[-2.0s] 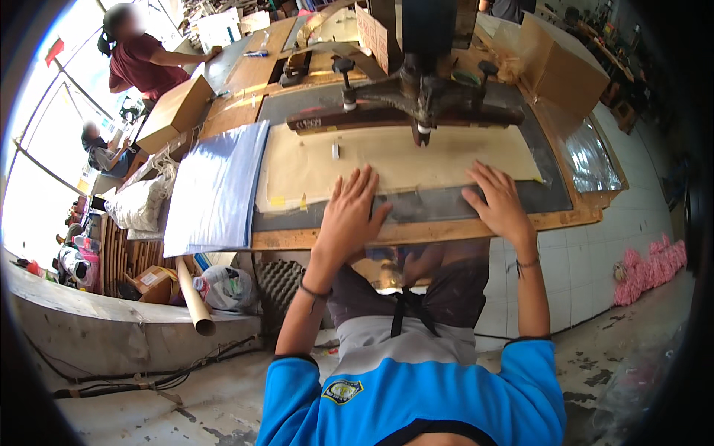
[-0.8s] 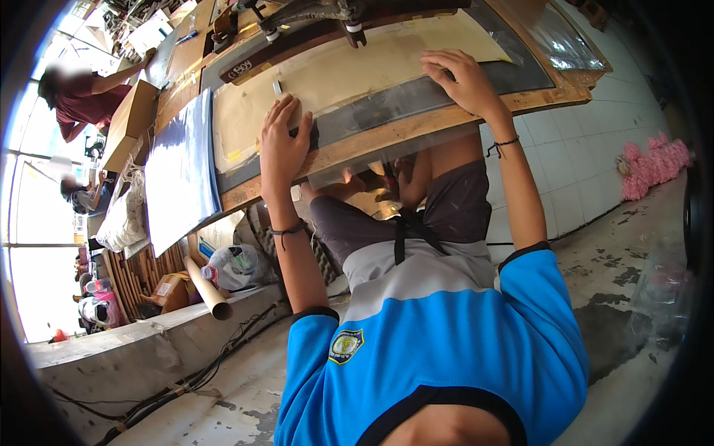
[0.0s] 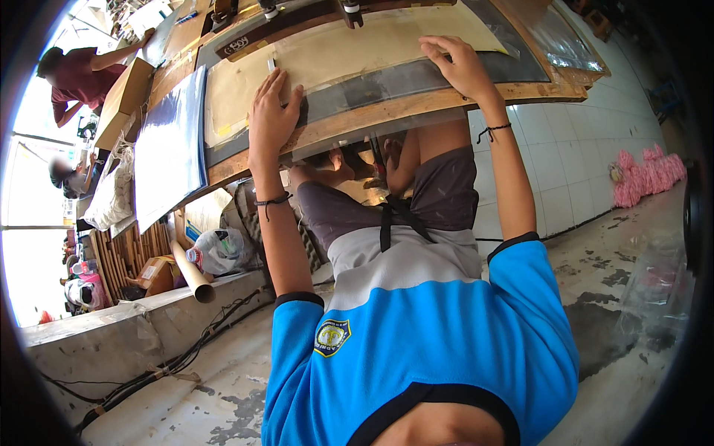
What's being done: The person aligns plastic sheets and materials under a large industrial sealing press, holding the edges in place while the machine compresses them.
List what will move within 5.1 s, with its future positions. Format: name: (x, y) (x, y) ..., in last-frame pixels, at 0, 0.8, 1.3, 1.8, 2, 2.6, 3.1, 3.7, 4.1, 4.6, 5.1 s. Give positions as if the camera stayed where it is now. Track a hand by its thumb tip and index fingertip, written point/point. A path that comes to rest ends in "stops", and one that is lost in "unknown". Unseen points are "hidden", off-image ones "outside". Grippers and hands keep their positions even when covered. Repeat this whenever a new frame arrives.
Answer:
clear plastic sheet: (370, 94) (368, 90) (365, 79) (364, 85) (364, 86) (369, 86) (360, 84) (357, 88) stops
left hand: (298, 88)/(283, 73) (303, 91)/(297, 74) (318, 73)/(299, 55) (322, 56)/(296, 42) (317, 56)/(294, 42) (313, 76)/(295, 57) (290, 111)/(283, 91) (292, 112)/(287, 94) (300, 120)/(294, 102) (309, 120)/(297, 92) (296, 121)/(293, 103)
right hand: (420, 50)/(420, 43) (407, 49)/(410, 34) (389, 39)/(394, 21) (385, 37)/(391, 17) (387, 37)/(393, 18) (421, 43)/(418, 30) (449, 63)/(445, 62) (430, 69)/(427, 53) (435, 66)/(431, 53) (438, 65)/(433, 53) (433, 67)/(429, 54)

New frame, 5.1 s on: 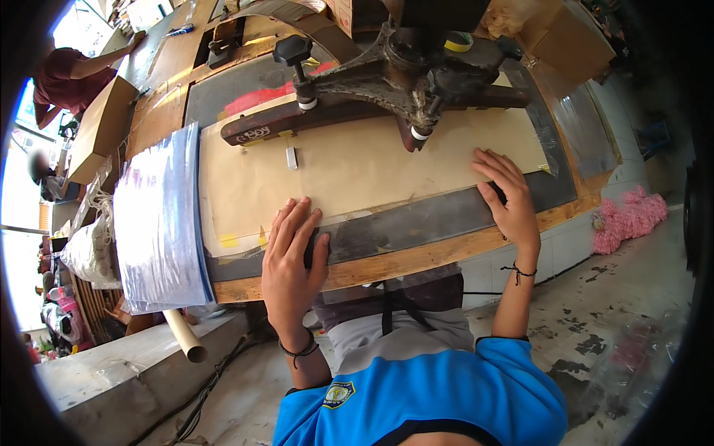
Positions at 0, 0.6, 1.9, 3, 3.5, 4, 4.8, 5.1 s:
left hand: (320, 237)/(317, 213) (296, 236)/(293, 212) (325, 246)/(314, 217) (314, 231)/(306, 201) (313, 228)/(306, 203) unknown
right hand: (477, 184)/(474, 163) (472, 187)/(468, 167) (493, 188)/(490, 180) (475, 200)/(472, 181) (476, 199)/(473, 181) stops

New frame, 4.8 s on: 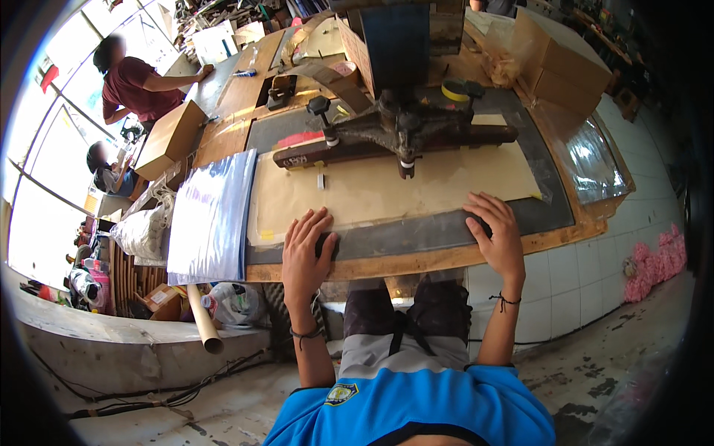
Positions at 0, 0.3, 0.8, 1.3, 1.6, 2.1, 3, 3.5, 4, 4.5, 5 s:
clear plastic sheet: (397, 216) (398, 216) (400, 215) (397, 211) (400, 212) (395, 214) (425, 241) (447, 245) (440, 251) (434, 253) (437, 257)
left hand: (334, 235)/(329, 218) (334, 233)/(330, 215) (336, 234)/(329, 213) (341, 235)/(329, 212) (345, 237)/(332, 212) (344, 237)/(334, 211) (377, 241)/(374, 233) (427, 228)/(425, 228) (437, 208)/(436, 211) (447, 210)/(433, 227) (430, 187)/(431, 231)
right hand: (468, 219)/(468, 207) (469, 218)/(468, 205) (468, 216)/(468, 203) (468, 215)/(467, 202) (470, 215)/(469, 203) (404, 231)/(404, 200) (470, 208)/(475, 195) (462, 204)/(458, 201) (453, 224)/(456, 217) (443, 230)/(446, 216) (452, 224)/(448, 220)

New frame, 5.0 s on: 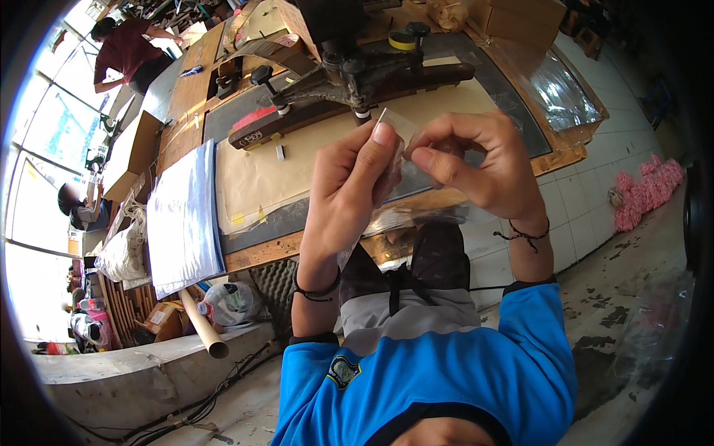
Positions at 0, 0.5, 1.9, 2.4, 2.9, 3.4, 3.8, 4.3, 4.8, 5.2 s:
clear plastic sheet: (407, 195) (409, 201) (391, 168) (378, 163) (373, 180) (372, 187) (375, 174) (375, 171) (387, 166) (409, 181)
left hand: (382, 120)/(395, 169) (390, 126)/(395, 172) (362, 178)/(354, 177) (334, 141)/(342, 118) (329, 139)/(356, 125) (328, 138)/(352, 132) (295, 136)/(324, 150) (256, 135)/(298, 139) (277, 148)/(294, 146) (397, 198)/(389, 176)
right hand: (416, 157)/(411, 155) (411, 148)/(410, 154) (424, 98)/(432, 57) (390, 115)/(385, 82) (354, 146)/(346, 103) (359, 138)/(348, 108) (418, 112)/(407, 88) (465, 130)/(457, 104) (499, 146)/(497, 133) (454, 154)/(443, 139)

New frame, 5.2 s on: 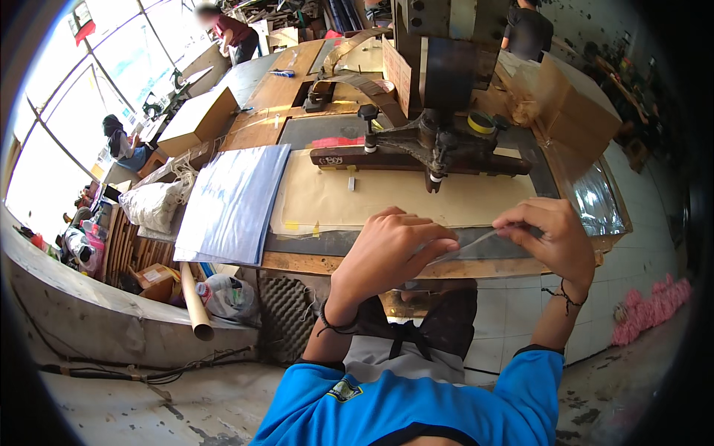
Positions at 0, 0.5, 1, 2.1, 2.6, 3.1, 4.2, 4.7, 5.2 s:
clear plastic sheet: (463, 245) (453, 244) (544, 241) (594, 200) (596, 201) (592, 200) (584, 195) (591, 195) (591, 195)
left hand: (448, 256)/(448, 237) (426, 254)/(419, 248) (311, 232)/(311, 229) (259, 225)/(248, 208) (258, 225)/(249, 207) (261, 225)/(251, 208) (261, 227)/(250, 209) (259, 217)/(259, 206) (267, 226)/(261, 203)
right hand: (503, 234)/(499, 221) (500, 233)/(497, 213) (605, 228)/(602, 222) (592, 217)/(603, 221) (593, 224)/(605, 232) (598, 217)/(611, 238) (603, 218)/(609, 221) (610, 213)/(617, 211) (441, 380)/(428, 372)

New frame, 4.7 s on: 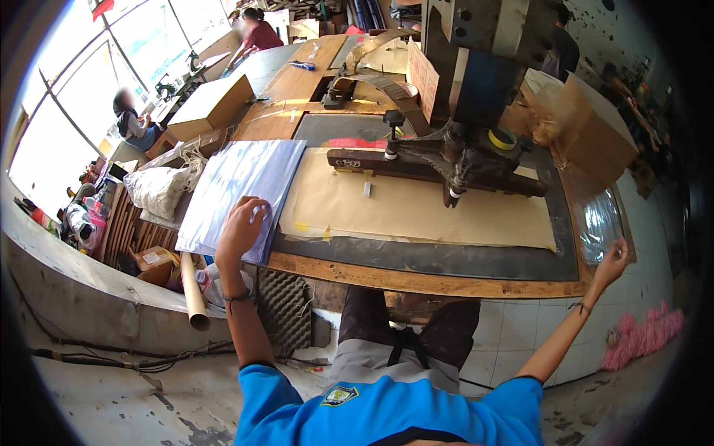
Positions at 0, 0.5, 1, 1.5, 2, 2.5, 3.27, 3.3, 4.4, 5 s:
clear plastic sheet: (244, 195) (244, 195) (237, 195) (179, 176) (323, 195) (363, 281) (433, 319) (434, 319) (435, 320) (429, 302)
left hand: (264, 213)/(264, 202) (272, 223)/(267, 199) (221, 207)/(225, 206) (137, 195)/(141, 184) (358, 258)/(355, 253) (290, 284)/(272, 271) (378, 310)/(380, 313) (378, 307)/(381, 311) (387, 314)/(385, 304) (364, 299)/(366, 302)
right hand: (614, 240)/(620, 237) (435, 392)/(423, 383) (452, 395)/(443, 395) (451, 388)/(441, 387) (406, 277)/(396, 258) (413, 270)/(398, 250) (500, 295)/(514, 270) (501, 294)/(515, 269) (486, 316)/(514, 277) (500, 305)/(514, 278)

